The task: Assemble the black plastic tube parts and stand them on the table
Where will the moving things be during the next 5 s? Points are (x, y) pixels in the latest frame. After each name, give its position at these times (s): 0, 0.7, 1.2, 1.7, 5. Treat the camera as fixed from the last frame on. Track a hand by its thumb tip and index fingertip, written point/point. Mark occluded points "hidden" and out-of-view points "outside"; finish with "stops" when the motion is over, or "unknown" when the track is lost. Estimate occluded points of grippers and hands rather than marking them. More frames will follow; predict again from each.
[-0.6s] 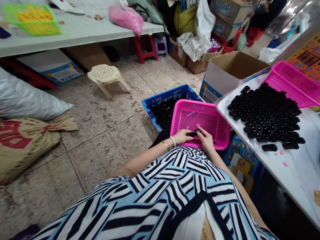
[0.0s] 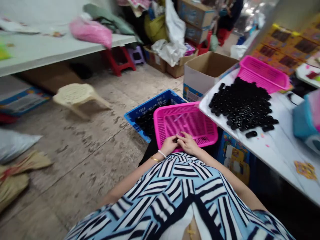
pink plastic basket: (186, 127) (187, 125) (167, 115) (217, 69) (262, 71)
black plastic tube: (175, 140) (246, 130) hidden hidden hidden
left hand: (182, 142)/(183, 138) (178, 147)/(179, 140) (151, 138)/(154, 135) (155, 113)/(161, 106) (220, 101)/(219, 81)
right hand: (179, 141)/(177, 135) (242, 132)/(248, 127) (268, 132)/(274, 128) (271, 134)/(272, 119) (232, 179)/(228, 179)

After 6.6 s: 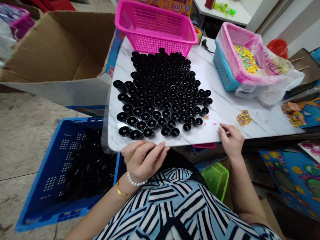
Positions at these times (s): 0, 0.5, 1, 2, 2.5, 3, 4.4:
black plastic tube: (166, 131) (162, 134) (168, 142) (174, 152) (174, 151) (176, 153) (159, 175)
left hand: (165, 148)/(164, 141) (169, 137)/(166, 132) (171, 146)/(170, 139) (178, 153)/(178, 143) (179, 153)/(177, 143) (178, 154)/(177, 144) (163, 165)/(166, 174)
right hand: (221, 129)/(219, 125) (222, 124)/(222, 124) (212, 135)/(213, 133) (179, 150)/(181, 148) (179, 151)/(182, 150) (178, 151)/(184, 148) (162, 175)/(160, 163)

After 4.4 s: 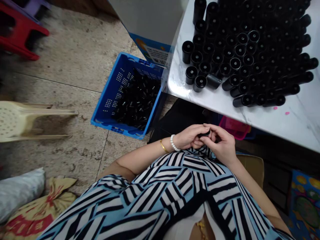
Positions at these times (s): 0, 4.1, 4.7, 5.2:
green plastic basket: hidden (269, 171) (225, 147) (192, 127)
black plastic tube: (204, 135) (186, 136) (199, 156) (185, 141)
left hand: (211, 127)/(208, 137) (188, 135)/(192, 133) (212, 162)/(219, 150) (198, 134)/(197, 121)
right hand: (202, 136)/(204, 124) (250, 186)/(250, 175) (246, 185)/(238, 178) (219, 162)/(210, 155)

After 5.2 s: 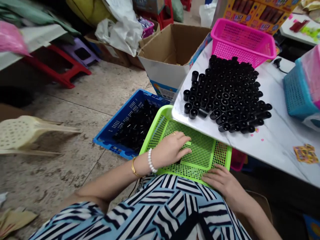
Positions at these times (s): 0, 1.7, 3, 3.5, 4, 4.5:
black plastic tube: (180, 157) (201, 133) (198, 148) (192, 147) (196, 144) (197, 145)
small pink plastic piece: hidden hidden hidden (198, 151) (203, 150) (203, 146)
left hand: (191, 151)/(191, 141) (202, 134)/(205, 126) (196, 149)/(199, 144) (194, 150)/(198, 144) (198, 149)/(201, 142) (200, 150)/(203, 142)
right hand: (211, 185)/(202, 175) (244, 143)/(243, 141) (200, 144)/(198, 146) (200, 148)/(199, 145) (206, 149)/(205, 146) (204, 146)/(203, 146)

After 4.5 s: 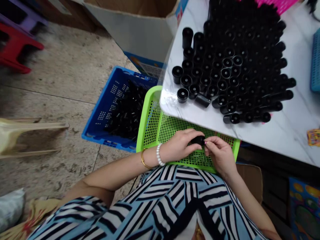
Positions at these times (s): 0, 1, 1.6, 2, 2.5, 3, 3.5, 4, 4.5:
black plastic tube: (198, 141) (204, 124) (201, 122) (198, 119) (196, 121) (195, 121) (201, 128) (191, 134) (166, 121)
small pink plastic piece: (205, 141) (209, 125) (204, 122) (200, 120) (198, 122) hidden hidden hidden hidden
left hand: (201, 147)/(205, 137) (207, 130)/(210, 118) (203, 128)/(205, 116) (198, 123)/(203, 110) (199, 126)/(204, 115) (203, 122)/(204, 119) (193, 117)/(201, 127) (188, 138)/(189, 126) (171, 129)/(168, 119)
right hand: (206, 142)/(205, 141) (209, 125)/(213, 122) (203, 117)/(206, 117) (201, 126)/(204, 115) (198, 128)/(201, 118) (201, 127)/(199, 122) (198, 133)/(203, 122) (191, 139)/(193, 129) (182, 140)/(179, 141)

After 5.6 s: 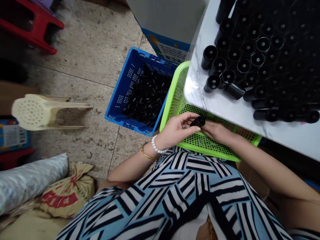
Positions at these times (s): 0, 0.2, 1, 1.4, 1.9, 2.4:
black plastic tube: (198, 122) (198, 121) (231, 118) (235, 118) (234, 118) (229, 117)
left hand: (201, 130)/(201, 119) (199, 129)/(200, 117) (227, 123)/(239, 109) (234, 122)/(239, 111) (233, 121)/(238, 113) (229, 119)/(234, 111)
right hand: (202, 131)/(197, 129) (204, 128)/(201, 129) (218, 139)/(218, 140) (237, 123)/(237, 124) (238, 123)/(239, 123) (246, 127)/(248, 125)

